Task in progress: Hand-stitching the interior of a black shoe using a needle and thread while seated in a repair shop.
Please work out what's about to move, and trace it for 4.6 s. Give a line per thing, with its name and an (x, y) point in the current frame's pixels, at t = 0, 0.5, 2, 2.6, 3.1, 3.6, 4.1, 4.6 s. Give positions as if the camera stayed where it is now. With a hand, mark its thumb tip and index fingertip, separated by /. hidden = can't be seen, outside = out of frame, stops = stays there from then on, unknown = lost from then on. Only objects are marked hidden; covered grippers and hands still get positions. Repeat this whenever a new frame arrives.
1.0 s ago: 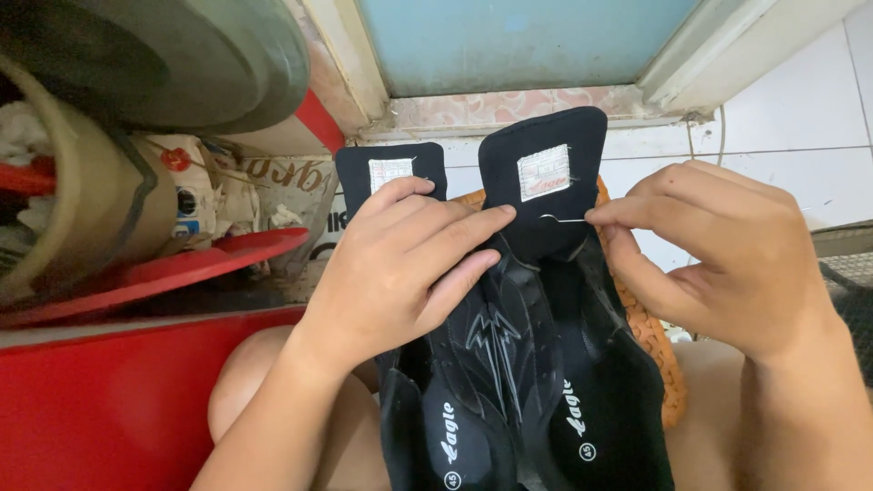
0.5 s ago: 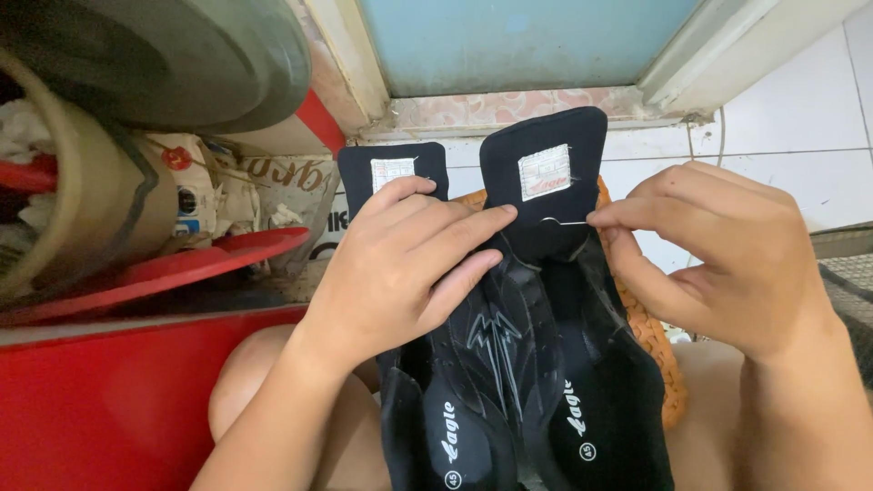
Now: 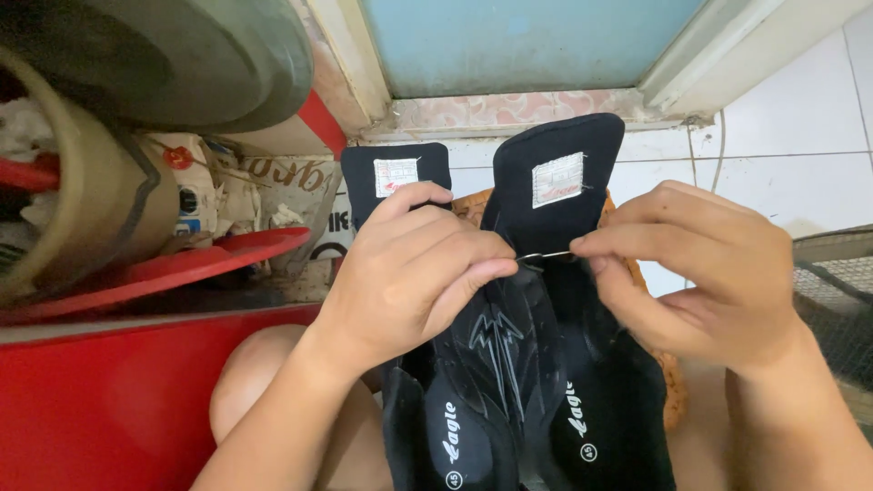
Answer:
curved metal needle: (546, 255) (567, 227) (564, 216) stops
left hand: (507, 260)/(501, 260) (496, 252)/(494, 250) (501, 250)/(520, 197) stops
right hand: (596, 243)/(580, 251) (616, 216)/(605, 227) (614, 213)/(595, 216) (609, 214)/(592, 216) (610, 213)/(592, 216) (612, 215)/(591, 216) (609, 217)/(593, 215) (614, 222)/(593, 217)

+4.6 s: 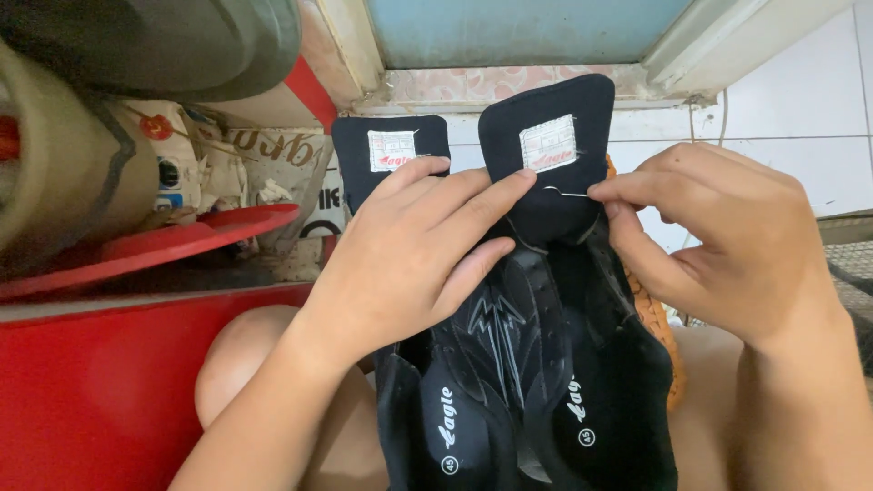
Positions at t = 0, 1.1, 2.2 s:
left hand: (509, 233)/(526, 177) (505, 234)/(525, 200) (505, 232)/(529, 184)

